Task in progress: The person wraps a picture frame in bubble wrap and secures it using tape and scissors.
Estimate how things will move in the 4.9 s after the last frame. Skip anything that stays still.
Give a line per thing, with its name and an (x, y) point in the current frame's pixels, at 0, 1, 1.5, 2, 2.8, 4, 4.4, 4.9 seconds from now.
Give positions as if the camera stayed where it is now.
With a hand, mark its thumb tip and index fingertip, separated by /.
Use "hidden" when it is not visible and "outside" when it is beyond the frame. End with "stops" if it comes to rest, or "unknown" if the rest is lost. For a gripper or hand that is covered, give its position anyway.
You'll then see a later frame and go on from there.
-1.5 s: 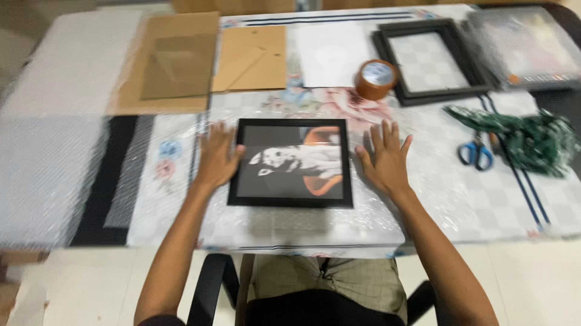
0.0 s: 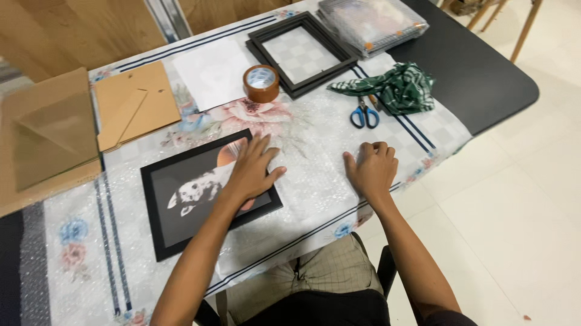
clear bubble wrap sheet: (213, 201) (210, 200) (190, 206) (177, 210) (187, 205) (212, 192) stops
left hand: (286, 172)/(279, 152) (284, 144)/(288, 134) (193, 180)/(186, 169) (149, 206)/(128, 199) (41, 288)/outside (234, 215)/(222, 203) (254, 196)/(243, 179) (246, 192)/(243, 175)
right hand: (345, 158)/(362, 149) (323, 159)/(329, 135) (179, 232)/(169, 227) (211, 211)/(205, 182) (74, 266)/(73, 259) (249, 144)/(244, 142) (260, 156)/(251, 152) (249, 162)/(245, 155)

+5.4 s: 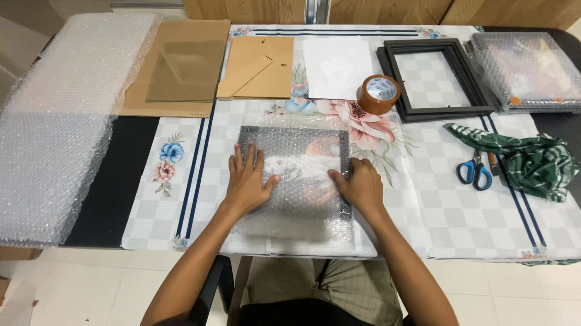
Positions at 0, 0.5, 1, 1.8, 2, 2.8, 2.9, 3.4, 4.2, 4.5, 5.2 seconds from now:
black picture frame with dog photo: (292, 172) (318, 165) stops
clear bubble wrap sheet: (292, 178) (319, 171) (320, 172) (321, 171) (320, 172) (318, 173) (318, 171) (319, 170) (321, 176) stops
left hand: (280, 179)/(263, 154) (324, 176)/(309, 150) (300, 152)/(292, 135) (285, 139)/(281, 125) (286, 139)/(281, 125) (328, 146)/(327, 124) (332, 144)/(333, 125) (336, 137)/(334, 126) (361, 146)/(361, 130) (273, 157)/(269, 149) (297, 170)/(286, 154)
right hand: (332, 174)/(350, 163) (358, 169)/(374, 156) (344, 162)/(349, 140) (339, 151)/(344, 127) (343, 151)/(346, 128) (326, 218)/(331, 214) (327, 218)/(332, 216) (326, 215)/(337, 215) (363, 181)/(365, 166) (362, 183)/(376, 156) (361, 165)/(368, 162)

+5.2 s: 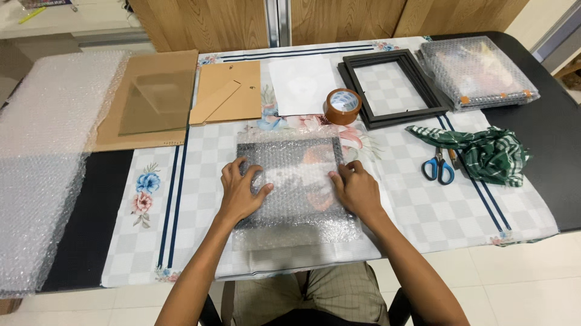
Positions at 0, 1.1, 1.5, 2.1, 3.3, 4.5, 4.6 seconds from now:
brown packing tape roll: (342, 106) (342, 106) (335, 106) (284, 156) (284, 160) stops
left hand: (272, 185)/(260, 172) (299, 175)/(287, 155) (316, 156)/(309, 135) (292, 179)/(280, 136) (298, 177)/(284, 141) stops
right hand: (332, 174)/(339, 171) (344, 144)/(351, 139) (341, 116)/(342, 109) (308, 158)/(311, 141) (305, 165)/(303, 164) (307, 163)/(306, 162) (307, 162)/(308, 162)

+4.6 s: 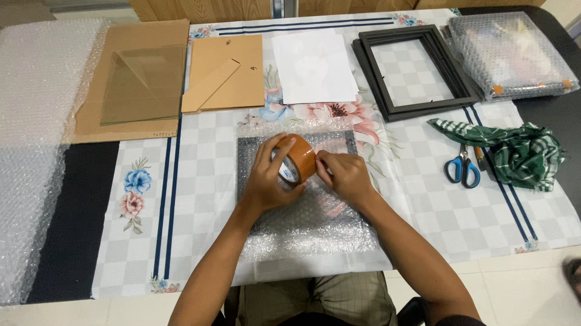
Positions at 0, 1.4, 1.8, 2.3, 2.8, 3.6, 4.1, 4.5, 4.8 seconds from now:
brown packing tape roll: (294, 159) (300, 177) (300, 183) (300, 175) (335, 174) (413, 189) (415, 190) (417, 194) (417, 196)
blue-handled scissors: (463, 166) (463, 166) (463, 166) (463, 166) (463, 166) (463, 166) (455, 166) (483, 194) (469, 198)
right hand: (318, 161)/(318, 160) (311, 166)/(317, 168) (311, 168)/(314, 165) (311, 169)/(311, 161) (348, 153)/(348, 153) (435, 168)/(433, 167) (454, 178)/(465, 179) (490, 216)/(484, 191) (472, 217)/(468, 191)

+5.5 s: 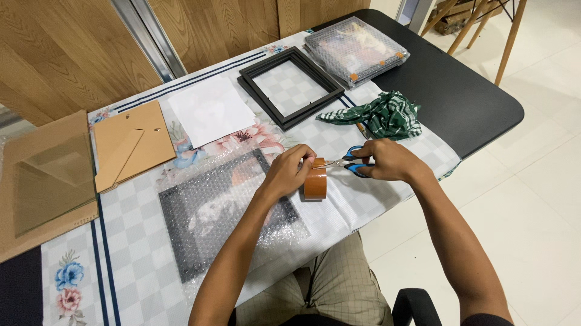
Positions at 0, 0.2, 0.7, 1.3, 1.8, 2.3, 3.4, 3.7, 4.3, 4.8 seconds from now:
brown packing tape roll: (314, 179) (314, 179) (315, 179) (315, 181) (315, 182) (311, 181) (325, 152) (324, 153) (324, 152) (327, 149)
blue-handled scissors: (348, 162) (350, 162) (353, 162) (343, 165) (356, 156) (326, 179) (348, 140) (324, 139) (320, 138) (342, 186)
small piece of brown tape: hidden hidden hidden hidden (312, 150) (296, 146) (305, 160) (310, 161) stops
left hand: (312, 160)/(312, 161) (312, 159)/(312, 161) (311, 159)/(313, 161) (313, 161)/(314, 161) (306, 148)/(308, 149) (287, 152)/(292, 147) (301, 165)/(301, 162) (309, 166)/(310, 162) (306, 164)/(306, 164) (307, 168)/(309, 170)
right hand: (358, 171)/(347, 157) (359, 169)/(349, 159) (359, 176)/(350, 156) (350, 174)/(342, 161) (361, 168)/(356, 154) (316, 192)/(322, 185) (338, 154)/(344, 148) (326, 155)/(333, 141) (323, 153)/(333, 142) (340, 189)/(348, 201)

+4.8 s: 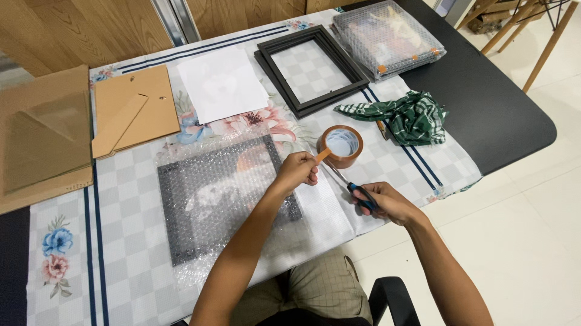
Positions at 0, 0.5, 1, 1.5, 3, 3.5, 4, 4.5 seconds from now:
blue-handled scissors: (352, 187) (345, 177) (345, 177) (344, 179) (350, 189) stops
small piece of brown tape: (320, 157) (320, 157) (320, 157) (320, 157) (284, 156) (284, 150) (281, 150) (285, 154)
left hand: (316, 161)/(318, 163) (314, 161)/(318, 163) (315, 161)/(318, 162) (313, 162)/(317, 163) (265, 195)/(252, 165) (273, 196)/(257, 160) (275, 189)/(264, 164) (274, 187)/(265, 164)
right hand: (350, 190)/(355, 204) (342, 182)/(347, 191) (340, 183)/(345, 191) (340, 187)/(344, 194) (284, 176)/(289, 156) (277, 173)/(288, 152) (276, 174)/(286, 152) (287, 159)/(288, 154)

